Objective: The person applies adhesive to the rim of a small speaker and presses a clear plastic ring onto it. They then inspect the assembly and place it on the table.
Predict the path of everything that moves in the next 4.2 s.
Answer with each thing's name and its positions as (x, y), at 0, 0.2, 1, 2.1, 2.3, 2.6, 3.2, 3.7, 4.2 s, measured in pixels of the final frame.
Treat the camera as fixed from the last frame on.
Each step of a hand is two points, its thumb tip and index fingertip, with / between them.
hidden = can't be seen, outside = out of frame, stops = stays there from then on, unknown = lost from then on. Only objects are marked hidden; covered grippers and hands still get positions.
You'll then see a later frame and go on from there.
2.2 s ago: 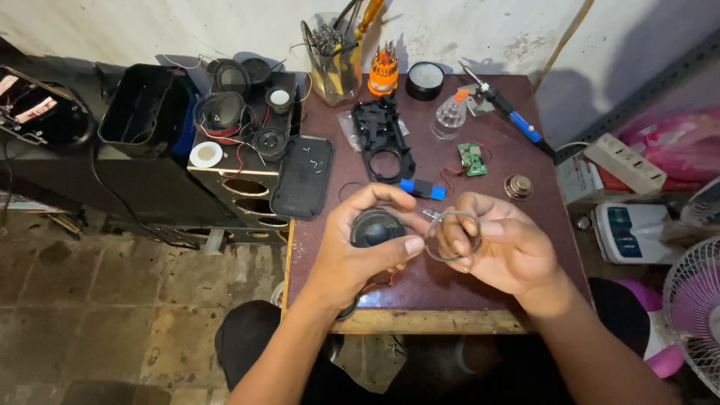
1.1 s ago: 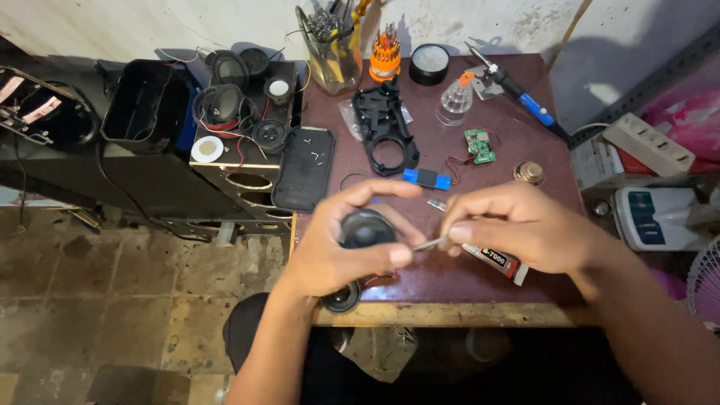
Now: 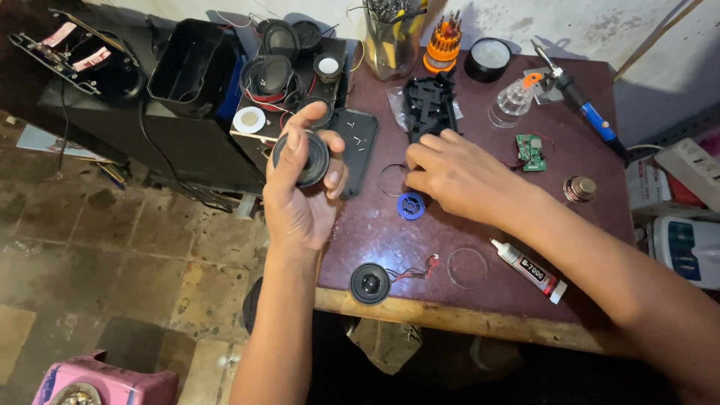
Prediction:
small round black speaker: (302, 158) (308, 159) (392, 223) (394, 217) (399, 221) (399, 218) (399, 217) (397, 218) (390, 199)
thin dark plastic ring: (395, 180) (399, 175) (471, 232) (482, 212) (485, 214) (475, 204) (476, 203) (487, 189) (583, 170)
left hand: (296, 130)/(321, 110) (315, 134)/(330, 114) (432, 242)/(429, 237) (419, 226)/(458, 205) (427, 228)/(466, 206) (429, 224)/(469, 201) (427, 225)/(466, 193) (425, 224)/(463, 194) (384, 164)/(443, 162)
right hand: (426, 180)/(425, 185) (417, 174)/(418, 181) (470, 216)/(464, 204) (503, 195)/(490, 188) (500, 199)/(486, 190) (482, 188)/(485, 178) (483, 184)/(477, 181) (504, 169)/(495, 168) (588, 187)/(595, 178)

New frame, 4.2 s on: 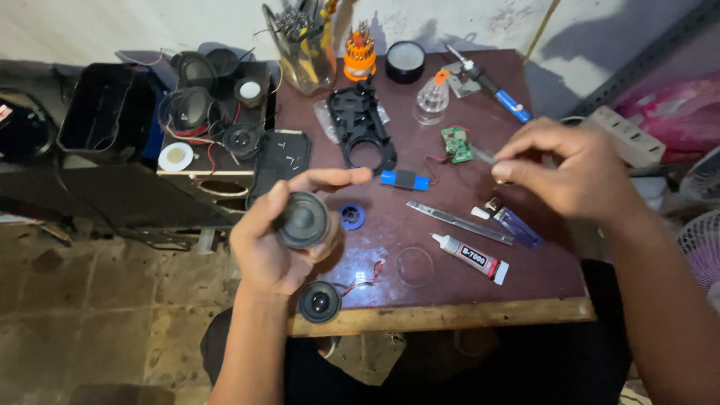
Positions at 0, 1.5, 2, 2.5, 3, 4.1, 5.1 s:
small round black speaker: (300, 219) (296, 219) (328, 243) (335, 248) (346, 246) stops
thin dark plastic ring: (486, 156) (446, 189) stops
white B-7000 glue tube: (471, 258) (468, 255) (480, 212) (461, 198) (428, 216) (421, 221) (421, 222)
left hand: (284, 186)/(350, 173) (229, 182)/(321, 188) (271, 182)/(365, 213) (277, 183)/(365, 221) (290, 180)/(374, 217) (294, 180)/(376, 220) (297, 179)/(378, 219)
right hand: (496, 172)/(500, 162) (470, 268)/(483, 255) (485, 224)/(488, 187) (481, 194)/(486, 182) (440, 211)/(446, 192) (429, 217)/(432, 199) (430, 218)/(433, 202)

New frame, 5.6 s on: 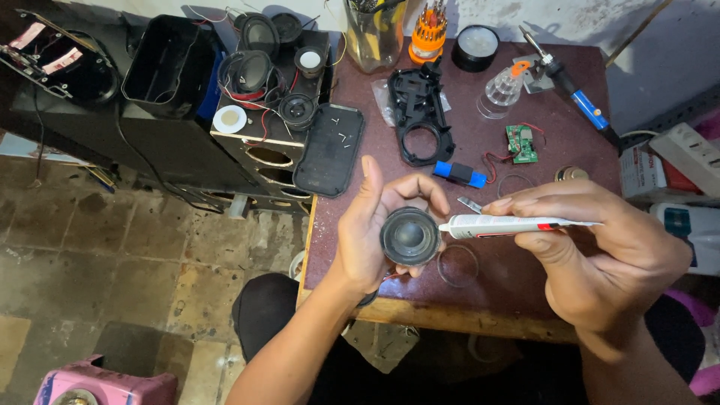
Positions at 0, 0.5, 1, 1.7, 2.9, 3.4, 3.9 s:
white B-7000 glue tube: (516, 226) (518, 225) (517, 226) (518, 228) (513, 237) (511, 238) (499, 246)
right hand: (518, 224)/(519, 208) (519, 222)/(519, 204) (518, 224)/(519, 205) (520, 228)/(519, 208) (515, 228)/(509, 220) (515, 231)/(509, 223) (498, 237)/(492, 229)

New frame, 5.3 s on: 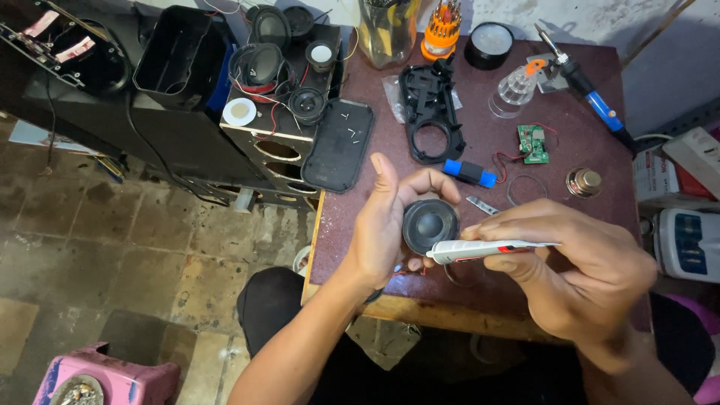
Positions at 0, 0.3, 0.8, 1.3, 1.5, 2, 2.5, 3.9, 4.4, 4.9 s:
small round black speaker: (431, 226) (431, 228) (432, 229) (433, 230) (434, 231) (434, 234) (437, 236) stops
white B-7000 glue tube: (489, 249) (483, 247) (481, 246) (477, 244) (475, 242) (470, 236) (470, 230) (479, 211) (485, 205) (492, 199)
left hand: (375, 156)/(455, 206) (376, 160)/(457, 206) (377, 158)/(457, 208) (380, 159)/(459, 208) (382, 159)/(460, 208) (384, 159)/(463, 212) (388, 160)/(461, 212) (396, 164)/(464, 216) stops
right hand: (490, 249)/(481, 232) (486, 249)/(478, 226) (483, 248)/(477, 227) (476, 246)/(474, 226) (473, 244)/(472, 224) (474, 239)/(466, 216) (477, 230)/(469, 208) (484, 213)/(487, 190) (484, 203)/(491, 184) (490, 192)/(495, 177)

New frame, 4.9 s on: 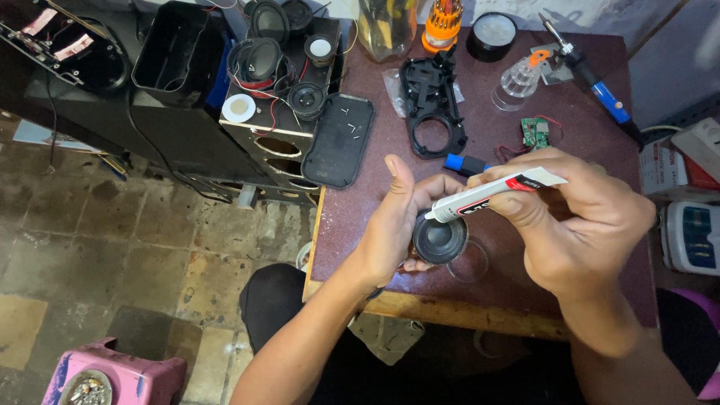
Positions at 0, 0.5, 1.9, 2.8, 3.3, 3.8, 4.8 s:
small round black speaker: (440, 236) (438, 235) (435, 232) (432, 229) (428, 228) stops
white B-7000 glue tube: (493, 195) (497, 190) (509, 187) (517, 187) (521, 190) (525, 194) (526, 199)
left hand: (394, 161)/(465, 213) (391, 158)/(461, 212) (381, 156)/(463, 209) (374, 154)/(458, 205) (371, 152)/(456, 203) (367, 152)/(453, 202) (365, 152)/(452, 202)
right hand: (491, 188)/(496, 172) (495, 180)/(502, 171) (513, 177)/(518, 166) (522, 178)/(524, 170) (526, 180)/(527, 173) (526, 186)/(529, 174) (526, 192)/(529, 180)

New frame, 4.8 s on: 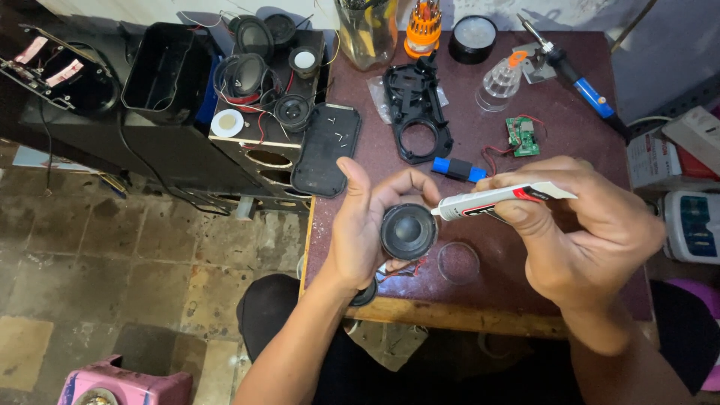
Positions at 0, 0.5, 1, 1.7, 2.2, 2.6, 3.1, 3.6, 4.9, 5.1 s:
small round black speaker: (408, 232) (412, 233) (404, 229) (402, 230) (394, 235) (391, 236) (392, 235) (394, 234) (366, 211) (356, 205)
white B-7000 glue tube: (499, 200) (499, 202) (498, 208) (506, 211) (517, 191) (502, 192) (500, 192) (501, 199) (643, 154) (669, 165)
left hand: (343, 161)/(434, 206) (350, 162)/(438, 208) (339, 159)/(429, 202) (339, 157)/(429, 203) (337, 154)/(430, 214) (334, 153)/(429, 214) (335, 152)/(429, 215) (338, 151)/(429, 213) (299, 144)/(392, 183) (285, 143)/(380, 178)
right hand: (498, 194)/(502, 181) (494, 196)/(501, 180) (493, 202)/(496, 187) (508, 208)/(509, 191) (544, 187)/(528, 165) (522, 187)/(512, 162) (512, 190)/(508, 162) (508, 194)/(508, 176) (676, 154)/(673, 156) (681, 181)/(686, 164)

